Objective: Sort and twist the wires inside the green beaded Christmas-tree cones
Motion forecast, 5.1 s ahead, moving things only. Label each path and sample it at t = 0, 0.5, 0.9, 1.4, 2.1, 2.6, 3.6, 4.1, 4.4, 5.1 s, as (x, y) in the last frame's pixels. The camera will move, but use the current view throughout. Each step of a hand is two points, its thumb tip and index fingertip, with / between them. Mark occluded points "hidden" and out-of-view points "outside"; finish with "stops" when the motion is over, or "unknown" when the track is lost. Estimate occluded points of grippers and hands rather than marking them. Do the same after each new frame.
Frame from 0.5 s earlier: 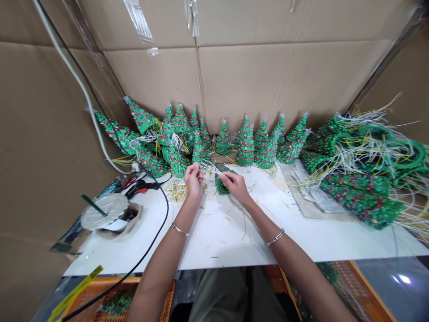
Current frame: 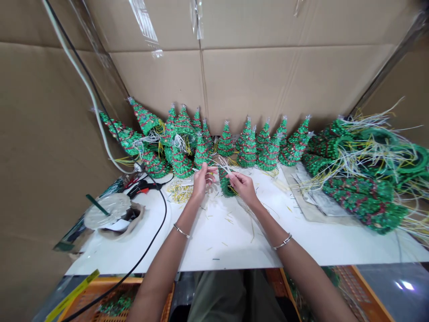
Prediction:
left hand: (206, 163)/(215, 170) (213, 170)/(213, 170) (209, 167)/(208, 169) (208, 166)/(208, 166) (205, 164)/(211, 163) (202, 162)/(201, 158) (195, 165)/(201, 162) (230, 181)/(231, 179) (232, 169)/(234, 168) (232, 168)/(231, 169)

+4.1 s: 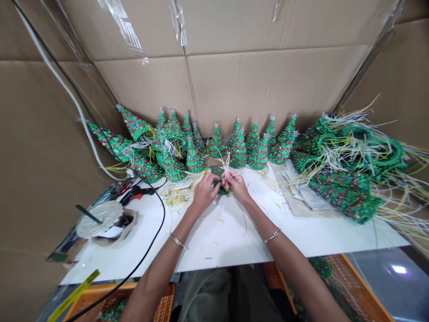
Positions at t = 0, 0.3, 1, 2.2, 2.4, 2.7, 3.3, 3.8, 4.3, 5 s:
left hand: (220, 183)/(221, 181) (221, 171)/(223, 171) (221, 171)/(220, 171) (209, 167)/(211, 167) (208, 169)/(210, 166) (207, 169)/(209, 168) (208, 169)/(208, 169) (212, 170)/(212, 172) (213, 170)/(214, 170) (213, 174)/(213, 174)
right hand: (226, 173)/(222, 177) (224, 174)/(222, 180) (224, 174)/(222, 179) (220, 178)/(215, 176) (219, 180)/(214, 176) (218, 180)/(214, 177) (216, 183)/(212, 181) (216, 183)/(211, 186) stops

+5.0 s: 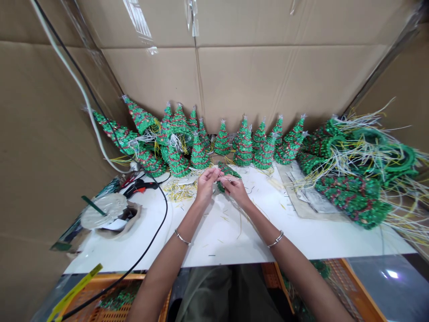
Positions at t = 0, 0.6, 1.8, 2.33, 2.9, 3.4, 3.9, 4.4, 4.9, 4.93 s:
left hand: (219, 171)/(220, 170) (224, 178)/(224, 179) (222, 175)/(222, 176) (221, 175)/(221, 176) (222, 176)/(221, 177) (217, 173)/(215, 175) (225, 179)/(224, 179) (222, 177)/(221, 176) stops
right hand: (222, 178)/(217, 182) (222, 180)/(224, 192) (223, 179)/(223, 178) (222, 180)/(223, 180) (223, 179)/(222, 179) (227, 176)/(222, 177) (225, 182)/(231, 192) (226, 178)/(225, 181) (224, 179)/(226, 185) (224, 178)/(225, 184)

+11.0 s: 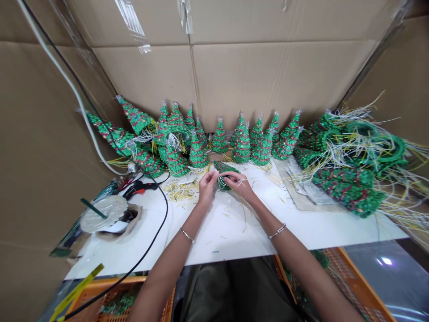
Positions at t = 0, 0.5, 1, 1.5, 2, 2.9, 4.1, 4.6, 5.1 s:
right hand: (225, 179)/(220, 176) (226, 180)/(220, 178) (229, 171)/(225, 178) (230, 170)/(226, 173) (223, 177)/(225, 184) (224, 177)/(221, 176) (222, 178)/(220, 177) (222, 178)/(220, 177) (227, 173)/(224, 176)

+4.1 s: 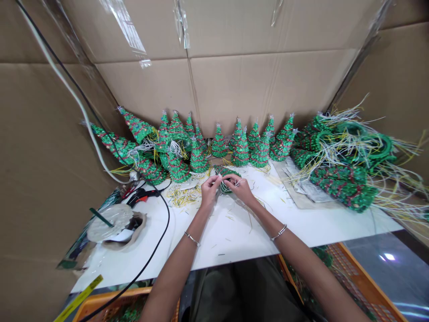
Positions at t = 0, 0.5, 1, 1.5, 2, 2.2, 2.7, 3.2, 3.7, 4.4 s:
right hand: (224, 181)/(222, 180) (224, 182)/(221, 181) (229, 176)/(226, 180) (224, 180)/(222, 184) (224, 180)/(223, 186) (225, 178)/(224, 180) (227, 177)/(225, 179) (225, 182)/(222, 180) (227, 179)/(224, 178) (226, 180)/(228, 188)

